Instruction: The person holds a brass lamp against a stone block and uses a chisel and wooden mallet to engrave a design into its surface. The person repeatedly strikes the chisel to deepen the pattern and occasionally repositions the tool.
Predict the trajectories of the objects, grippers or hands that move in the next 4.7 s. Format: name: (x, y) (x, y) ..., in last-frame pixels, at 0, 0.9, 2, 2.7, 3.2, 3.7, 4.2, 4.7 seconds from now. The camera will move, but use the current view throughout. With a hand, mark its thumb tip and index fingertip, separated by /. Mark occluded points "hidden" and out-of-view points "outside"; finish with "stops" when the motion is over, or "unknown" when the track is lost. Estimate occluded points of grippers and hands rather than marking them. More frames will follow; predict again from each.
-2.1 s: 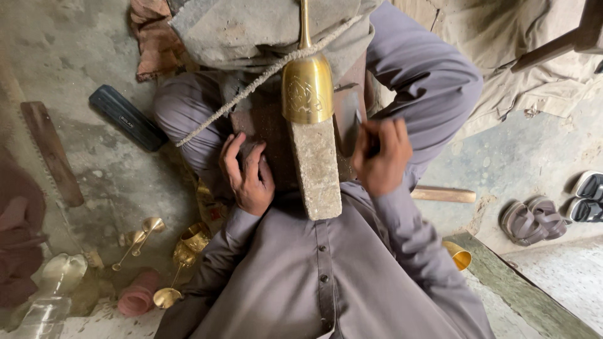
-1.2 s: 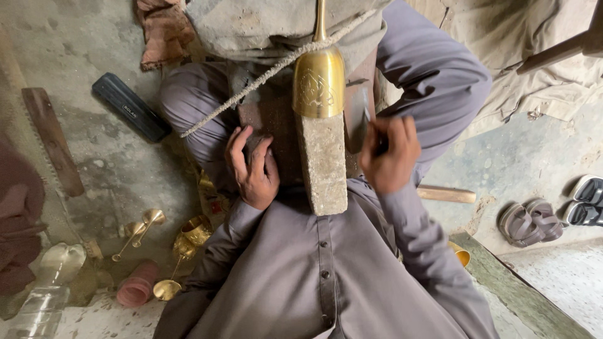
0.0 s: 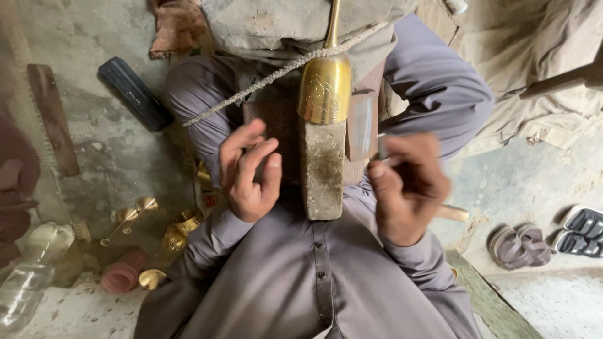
small metal chisel: (383, 151) (369, 144) (271, 59) (290, 71) (266, 54) (292, 50) (364, 57) (372, 49)
thick wooden mallet bar: hidden hidden (457, 89) (365, 29) (493, 38) (522, 49) (504, 23) (544, 13)
engraved goblet-shaped brass lamp: (325, 83) (325, 83) (325, 83) (321, 77) (334, 93) stops
left hand: (277, 149)/(272, 135) (356, 147)/(359, 121) (293, 74)/(278, 44) (306, 101)/(287, 77) (296, 77)/(269, 62) (319, 76)/(300, 34) (378, 82)/(365, 49) (381, 75)/(374, 46)
right hand: (380, 163)/(387, 145) (369, 155)/(385, 135) (433, 143)/(449, 124) (324, 114)/(335, 53) (432, 114)/(482, 60) (465, 130)/(524, 76) (471, 93)/(498, 63) (492, 56)/(515, 23)

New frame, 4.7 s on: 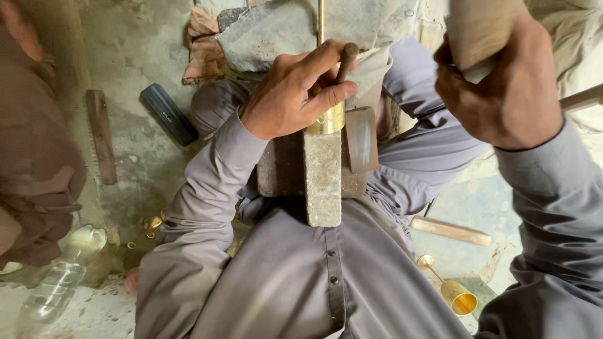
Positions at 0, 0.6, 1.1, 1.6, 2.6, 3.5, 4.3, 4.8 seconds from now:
small metal chisel: (344, 68) (343, 65) (343, 65) (343, 64) (341, 70) (338, 69) (331, 66) (327, 62)
thick wooden mallet bar: (482, 28) (463, 18) (463, 27) (397, 24) (387, 31) (394, 30) (409, 11) (387, 21)
left hand: (354, 89)/(346, 65) (352, 88)/(350, 61) (352, 89)/(349, 63) (354, 87)/(350, 54) (352, 91)/(351, 56) (349, 95)/(354, 62) (342, 87)/(345, 58) (338, 83)/(342, 57)
right hand: (447, 67)/(459, 39) (467, 55)/(464, 7) (462, 67)/(472, 35) (477, 61)/(467, 9) (477, 56)/(464, 2) (498, 46)/(484, 13) (499, 52)/(479, 14) (499, 64)/(486, 26)

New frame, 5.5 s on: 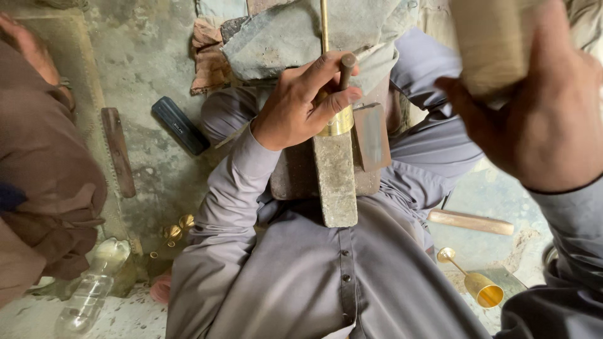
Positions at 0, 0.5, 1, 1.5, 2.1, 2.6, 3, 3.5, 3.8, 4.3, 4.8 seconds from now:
small metal chisel: (345, 77) (343, 79) (344, 78) (343, 82) (344, 84) (344, 83) (342, 89) (341, 84) (340, 85) (339, 84) (296, 84)
thick wooden mallet bar: (490, 42) (407, 38) (482, 18) (482, 20) (420, 23) (476, 24) (390, 55) (483, 28) (399, 37) (429, 29) (503, 36)
left hand: (357, 98)/(355, 60) (357, 98)/(354, 70) (355, 98)/(352, 72) (356, 99)/(353, 72) (356, 104)/(355, 76) (356, 104)/(355, 75) (357, 104)/(353, 89) (355, 105)/(356, 74) (353, 106)/(354, 72) (350, 106)/(351, 76) (322, 100)/(300, 75)
right hand: (448, 87)/(501, 5) (474, 56)/(478, 28) (443, 67)/(466, 22) (431, 71)/(453, 38) (453, 69)/(474, 54) (450, 64)/(467, 37) (491, 62)/(472, 35) (461, 66)/(476, 34) (474, 68)/(476, 30) (474, 75)/(490, 47) (454, 114)/(509, 51)

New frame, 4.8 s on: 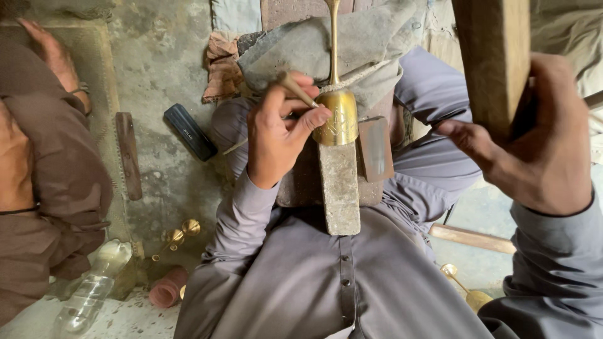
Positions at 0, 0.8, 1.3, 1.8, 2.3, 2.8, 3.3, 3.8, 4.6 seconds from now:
small metal chisel: (301, 94) (325, 98) (323, 96) (323, 99) (325, 101) (326, 106) (325, 105) (326, 106) (315, 80)
thick wooden mallet bar: (495, 57) (370, 64) (380, 33) (379, 62) (382, 64) (349, 69) (368, 78) (371, 80) (437, 42)
left hand: (325, 110)/(306, 86) (341, 107)/(323, 97) (340, 111)/(322, 101) (339, 111)/(319, 100) (342, 114)/(323, 101) (338, 116)/(324, 92) (337, 122)/(325, 104) (336, 121)/(323, 104) (328, 99)/(318, 74)
right hand: (449, 126)/(501, 70) (474, 70)/(466, 44) (483, 67)/(469, 47) (485, 79)/(474, 55) (483, 83)/(475, 58) (468, 102)/(464, 68) (474, 103)/(468, 80) (481, 115)/(478, 92) (508, 114)/(505, 82)

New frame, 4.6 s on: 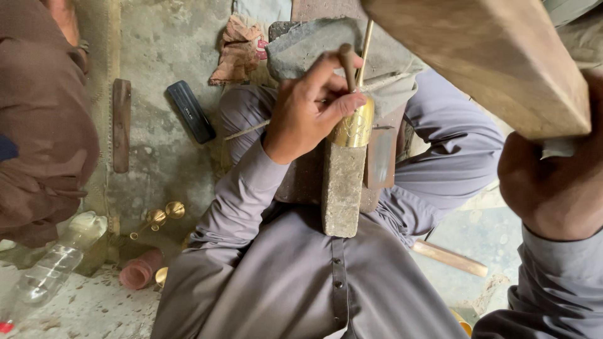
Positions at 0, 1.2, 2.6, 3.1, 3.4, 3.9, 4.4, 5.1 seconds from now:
thick wooden mallet bar: (481, 57) (435, 37) (457, 30) (398, 32) (448, 20) (401, 34) (409, 18) (393, 24)
right hand: (535, 137)/(543, 106) (537, 94)/(533, 70) (518, 78)/(504, 38) (514, 63)/(504, 37) (517, 62)/(506, 29) (511, 69)/(506, 45) (498, 70)/(496, 40) (506, 63)/(495, 33)

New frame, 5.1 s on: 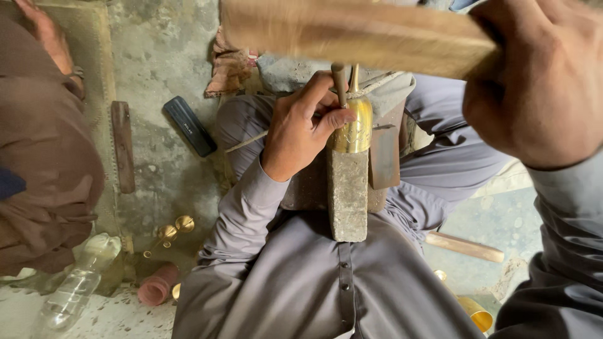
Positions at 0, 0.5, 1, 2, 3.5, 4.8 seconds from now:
small metal chisel: (341, 89) (342, 91) (343, 92) (345, 118) (351, 115) (353, 114)
thick wooden mallet bar: (382, 34) (378, 33) (396, 49) (513, 60) (533, 60) (448, 82)
left hand: (358, 111)/(341, 86) (359, 115)/(340, 91) (359, 112)/(339, 87) (359, 131)/(345, 122) (364, 131)/(347, 117) (362, 132)/(354, 104)
right hand: (499, 66)/(486, 38) (494, 69)/(488, 44) (508, 69)/(493, 31) (508, 100)/(546, 69) (520, 74)/(510, 59) (511, 89)/(501, 63)

